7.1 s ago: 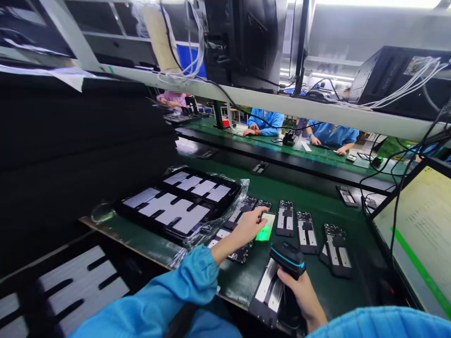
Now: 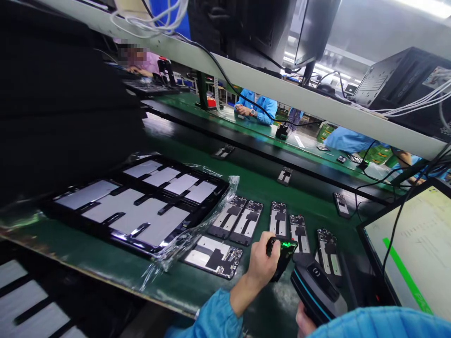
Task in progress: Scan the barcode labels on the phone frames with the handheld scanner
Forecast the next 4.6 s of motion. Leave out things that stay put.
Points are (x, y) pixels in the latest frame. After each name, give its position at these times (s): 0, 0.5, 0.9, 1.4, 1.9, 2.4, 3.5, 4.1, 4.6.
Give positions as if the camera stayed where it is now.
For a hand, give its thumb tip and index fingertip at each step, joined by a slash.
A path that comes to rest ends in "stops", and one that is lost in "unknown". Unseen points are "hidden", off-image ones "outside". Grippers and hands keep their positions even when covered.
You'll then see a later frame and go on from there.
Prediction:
black handheld barcode scanner: hidden (311, 289) (312, 294) (314, 298) (317, 301) (313, 294) (311, 287) (313, 294) (304, 281)
black and silver phone frame: (280, 257) (264, 290) (263, 297) (263, 298) (264, 299) (262, 298) (266, 292) (265, 293) (266, 301)
left hand: (275, 240)/(276, 242) (283, 251)/(281, 255) (281, 259)/(279, 263) (281, 260)/(279, 263) (281, 261)/(278, 265) (282, 261)/(279, 266) (283, 263)/(281, 265) (283, 261)/(280, 264) (281, 267)/(278, 263)

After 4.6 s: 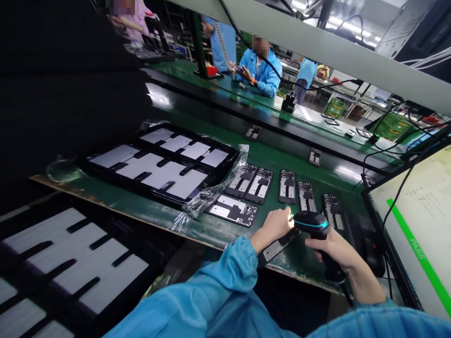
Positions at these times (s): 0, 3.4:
black and silver phone frame: (279, 244) (280, 234)
left hand: (291, 220)/(288, 218) (274, 226)/(278, 217)
right hand: (304, 241)/(312, 245) (299, 230)/(295, 218)

